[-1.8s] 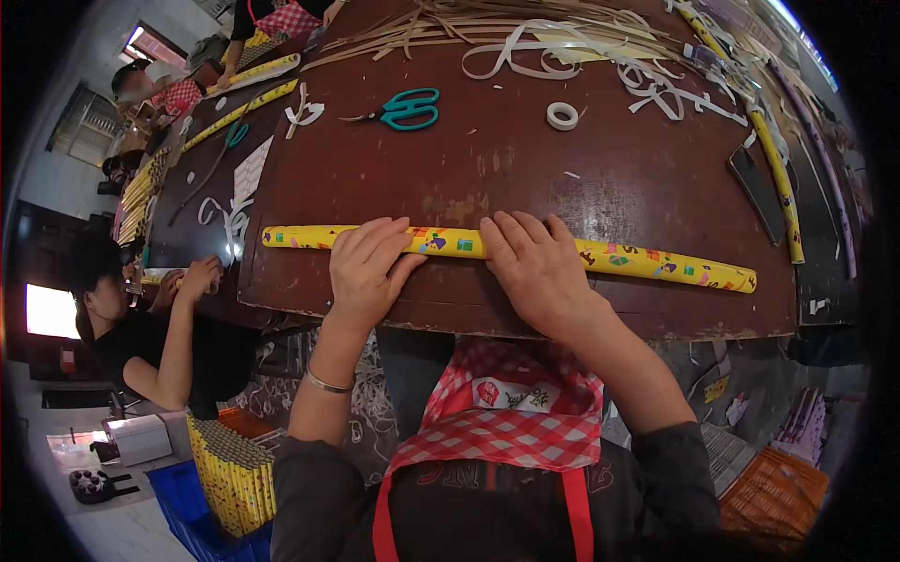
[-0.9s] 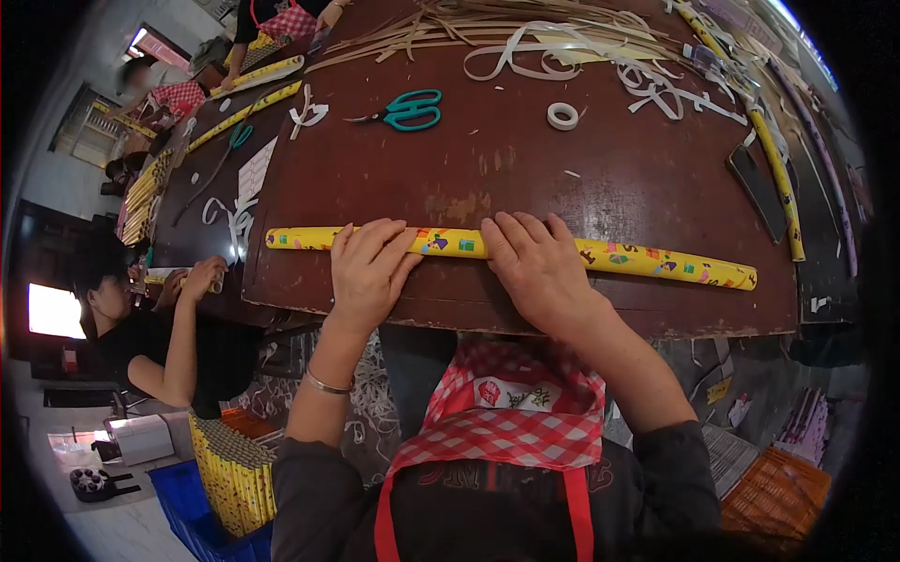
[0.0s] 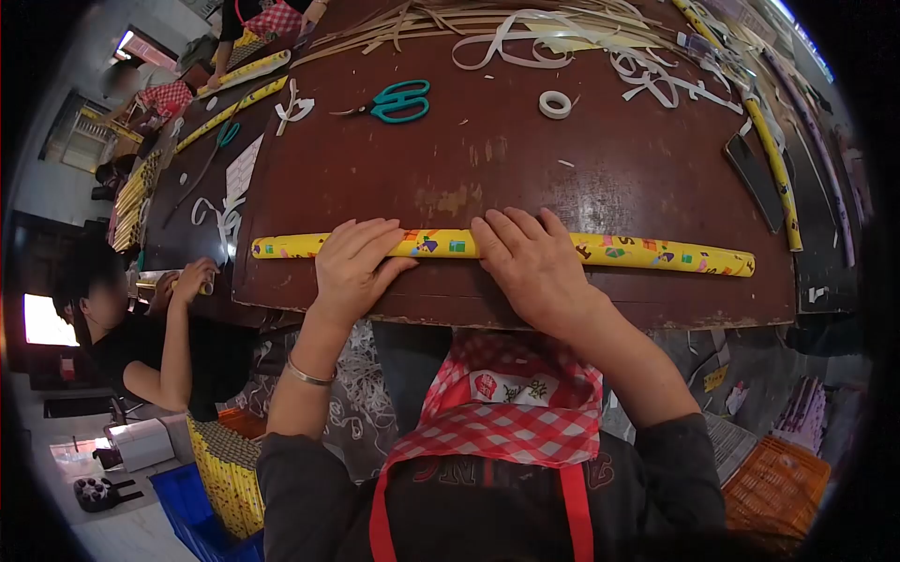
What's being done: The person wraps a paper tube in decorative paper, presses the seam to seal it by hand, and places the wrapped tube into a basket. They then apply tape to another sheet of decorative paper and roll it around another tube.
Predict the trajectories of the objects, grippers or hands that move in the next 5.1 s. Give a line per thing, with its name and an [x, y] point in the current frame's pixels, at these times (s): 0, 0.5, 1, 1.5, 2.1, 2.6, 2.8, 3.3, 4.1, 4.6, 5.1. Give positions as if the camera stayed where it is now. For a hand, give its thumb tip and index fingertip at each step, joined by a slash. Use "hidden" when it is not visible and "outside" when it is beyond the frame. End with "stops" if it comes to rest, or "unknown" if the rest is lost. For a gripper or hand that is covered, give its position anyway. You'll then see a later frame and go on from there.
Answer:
yellow patterned wrapped tube: [489, 244] [495, 267] [504, 276] [495, 278] [499, 280] [507, 285] [508, 284] [504, 285] [490, 280] stops
left hand: [409, 263]/[399, 234] [412, 285]/[413, 252] [416, 295]/[442, 276] [318, 298]/[333, 275] [368, 275]/[364, 263] [455, 289]/[455, 270] [457, 285]/[456, 264] [467, 284]/[458, 268] [346, 264]/[331, 243] [333, 279]/[311, 250] [287, 289]/[264, 263]
right hand: [492, 261]/[480, 223] [542, 285]/[528, 250] [511, 303]/[478, 273] [513, 303]/[478, 276] [512, 314]/[483, 284] [531, 310]/[511, 281] [532, 308]/[513, 277] [530, 303]/[515, 271] [526, 299]/[514, 263] stops

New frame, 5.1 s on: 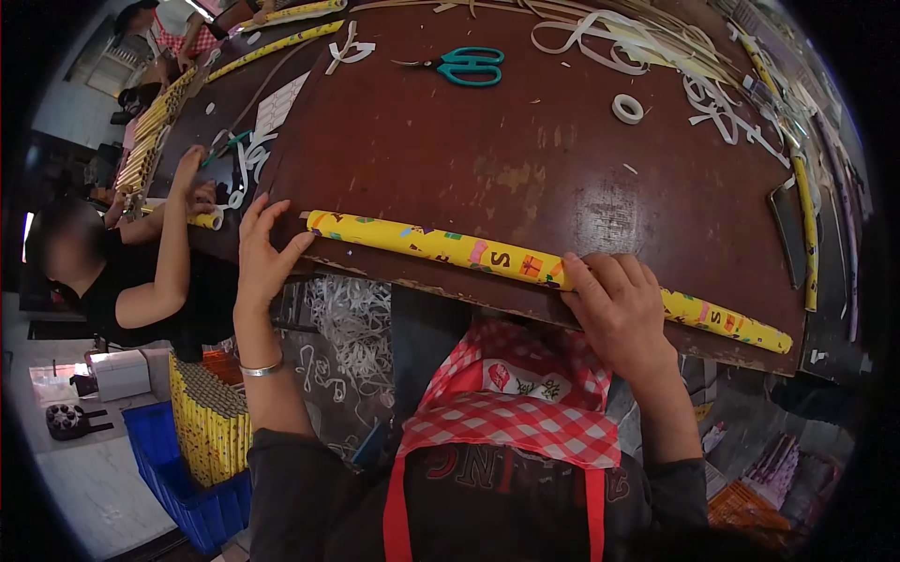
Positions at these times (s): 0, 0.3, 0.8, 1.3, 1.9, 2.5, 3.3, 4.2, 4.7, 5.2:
yellow patterned wrapped tube: [541, 267] [542, 267] [542, 266] [546, 267] [571, 274] [576, 282] [569, 327] [576, 335] [619, 329] [656, 286]
left hand: [310, 236]/[288, 205] [340, 222]/[316, 193] [344, 238]/[317, 201] [339, 246]/[310, 198] [514, 285]/[530, 247] [514, 277]/[510, 235] [514, 348]/[525, 285] [544, 360]/[563, 303] [538, 341]/[552, 292] [465, 309]/[449, 260]
right hand: [571, 296]/[569, 257] [573, 296]/[570, 257] [573, 295]/[571, 256] [574, 295]/[573, 256] [575, 294]/[573, 258] [581, 304]/[574, 266] [586, 356]/[600, 309] [587, 365]/[598, 315] [585, 334]/[588, 297] [638, 294]/[647, 281]

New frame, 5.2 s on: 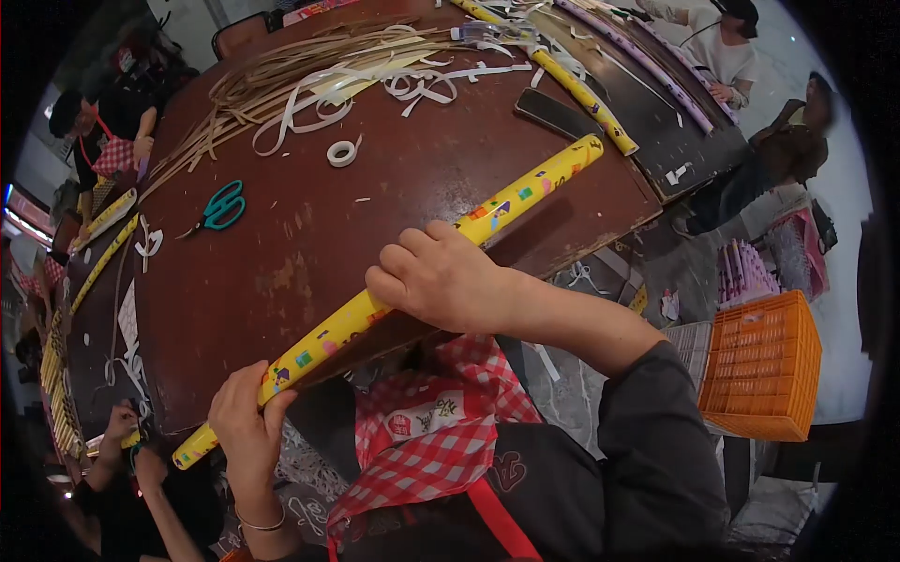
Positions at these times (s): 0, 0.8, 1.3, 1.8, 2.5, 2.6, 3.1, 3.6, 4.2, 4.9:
yellow patterned wrapped tube: [415, 274] [363, 289] [297, 326] [285, 274] [260, 322] [255, 332] [218, 387] [188, 416] [187, 425] [172, 386]
left hand: [294, 393]/[262, 367] [278, 409]/[246, 387] [264, 399]/[236, 378] [267, 334]/[237, 312] [259, 378]/[234, 369] [249, 389]/[226, 378] [216, 469]/[189, 458] [210, 484]/[185, 481] [243, 522]/[221, 524] [277, 521]/[247, 505]
right hand: [401, 293]/[395, 279] [475, 191]/[466, 182] [586, 105]/[570, 78] [335, 250]/[296, 229] [262, 328]/[254, 323] [266, 335]/[254, 325] [241, 362]/[223, 352] [198, 409]/[181, 401] [190, 442]/[178, 438] [195, 463]/[186, 464]

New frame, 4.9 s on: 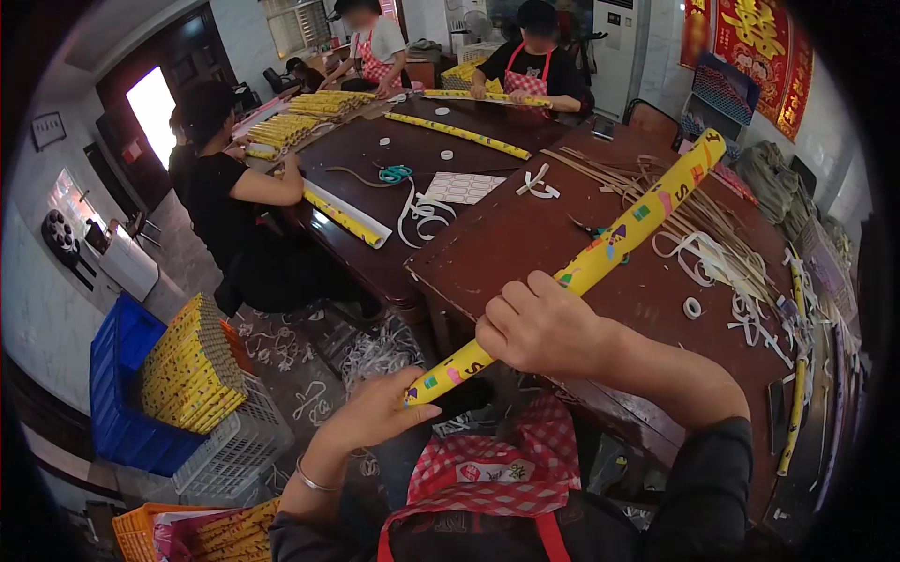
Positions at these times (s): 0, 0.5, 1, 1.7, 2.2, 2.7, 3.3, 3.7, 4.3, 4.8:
yellow patterned wrapped tube: [555, 292] [408, 200] [263, 337] [270, 354] [278, 364] [320, 379] [313, 390] [222, 413] [334, 518] [316, 501]
left hand: [439, 418]/[425, 381] [365, 364]/[356, 349] [271, 354]/[291, 318] [298, 361]/[306, 362] [305, 372]/[310, 369] [366, 374]/[365, 378] [357, 383]/[357, 389] [252, 411]/[242, 411] [339, 538]/[333, 532] [291, 513]/[302, 517]
right hand: [504, 334]/[506, 327] [468, 330]/[441, 309] [399, 411]/[385, 360] [419, 423]/[413, 393] [428, 436]/[419, 406] [449, 434]/[445, 405] [447, 440]/[439, 408] [428, 398]/[410, 369] [386, 412]/[339, 403] [402, 429]/[377, 422]

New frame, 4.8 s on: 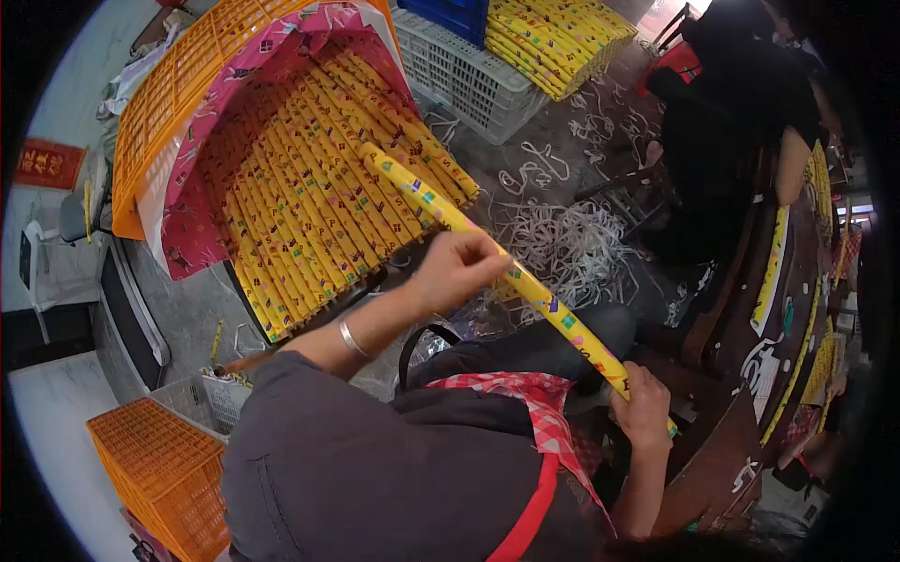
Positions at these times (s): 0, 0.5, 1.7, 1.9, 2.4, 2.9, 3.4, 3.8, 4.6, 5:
yellow patterned wrapped tube: [513, 274] [482, 283] [261, 260] [262, 259] [253, 248] [258, 255] stops
left hand: [507, 263]/[498, 274] [526, 295]/[518, 292] [275, 250]/[274, 257] [276, 252]/[266, 260] [257, 242]/[243, 242] [329, 298]/[322, 289] [326, 333]/[319, 328] [327, 333]/[313, 312] [432, 177]/[411, 187] [430, 170]/[404, 164]
right hand: [615, 391]/[626, 365] [557, 352]/[567, 329] [558, 387]/[579, 357] [559, 391]/[578, 363] [559, 401]/[582, 375] [565, 406]/[581, 382] [563, 422]/[576, 401] [554, 417]/[569, 409] [554, 437]/[565, 427] [556, 437]/[566, 428]

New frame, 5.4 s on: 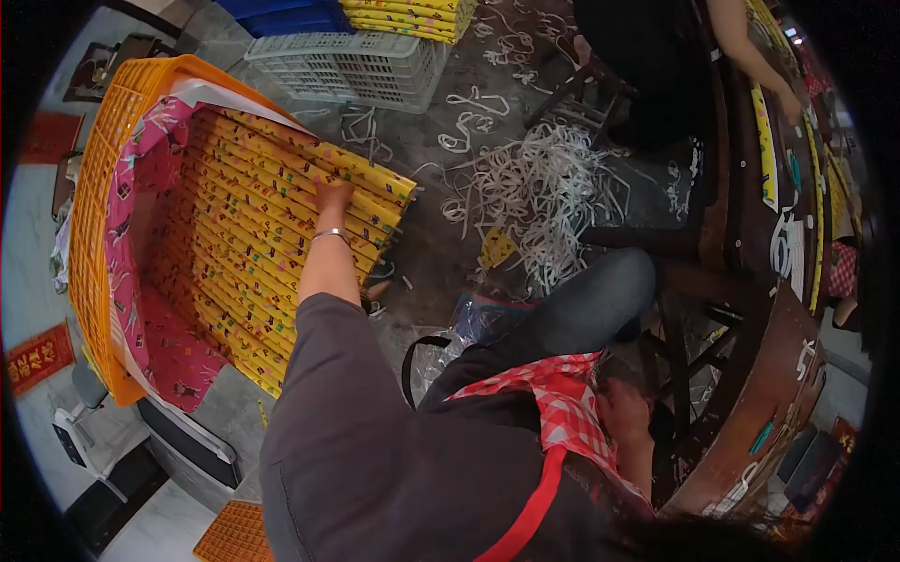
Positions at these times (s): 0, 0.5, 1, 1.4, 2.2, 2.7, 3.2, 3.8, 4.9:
yellow patterned wrapped tube: [323, 173] [325, 161] [328, 154] [325, 155] [327, 154] [332, 155] [328, 156] [326, 155] [333, 152]
left hand: [348, 184]/[314, 174] [356, 164]/[332, 162] [355, 142]/[316, 155] [358, 156]/[308, 153] [350, 158]/[307, 150] [353, 158]/[307, 155] [347, 156]/[302, 150] [346, 152]/[291, 154] [450, 230]/[454, 211]
right hand: [600, 397]/[607, 384] [597, 399]/[604, 389] [597, 403]/[601, 390] [596, 403]/[600, 390] [595, 404]/[600, 387] [595, 400]/[600, 386] [594, 402]/[599, 390] [586, 407]/[599, 391] [594, 428]/[609, 411]

